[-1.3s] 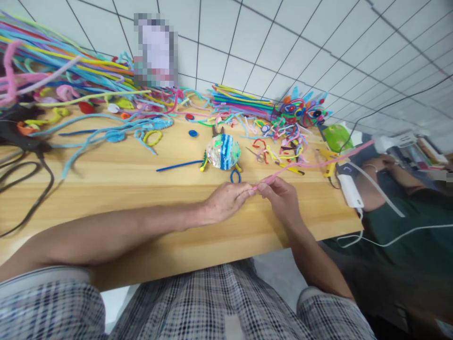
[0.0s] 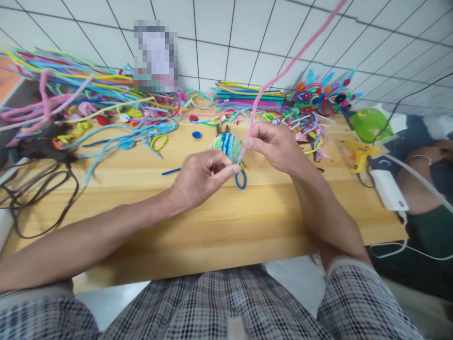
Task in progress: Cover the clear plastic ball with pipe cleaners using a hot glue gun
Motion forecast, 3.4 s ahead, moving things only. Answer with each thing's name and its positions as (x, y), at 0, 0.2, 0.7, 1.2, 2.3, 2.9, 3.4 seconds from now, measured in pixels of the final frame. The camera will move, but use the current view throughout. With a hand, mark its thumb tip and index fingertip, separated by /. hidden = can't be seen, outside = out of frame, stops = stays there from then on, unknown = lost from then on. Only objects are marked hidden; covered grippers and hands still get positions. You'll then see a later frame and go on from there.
long pink pipe cleaner: (283, 73) (275, 78) (265, 89) (268, 93) (266, 95) (266, 97) (247, 95)
left hand: (237, 164)/(226, 175) (224, 148)/(222, 137) (227, 152)/(227, 141) (232, 155)/(227, 140) stops
right hand: (237, 139)/(251, 149) (235, 133)/(247, 143) (227, 137)/(242, 146) (227, 138)/(241, 145) (223, 144)/(238, 145) (223, 145)/(238, 145) (224, 146)/(234, 142)

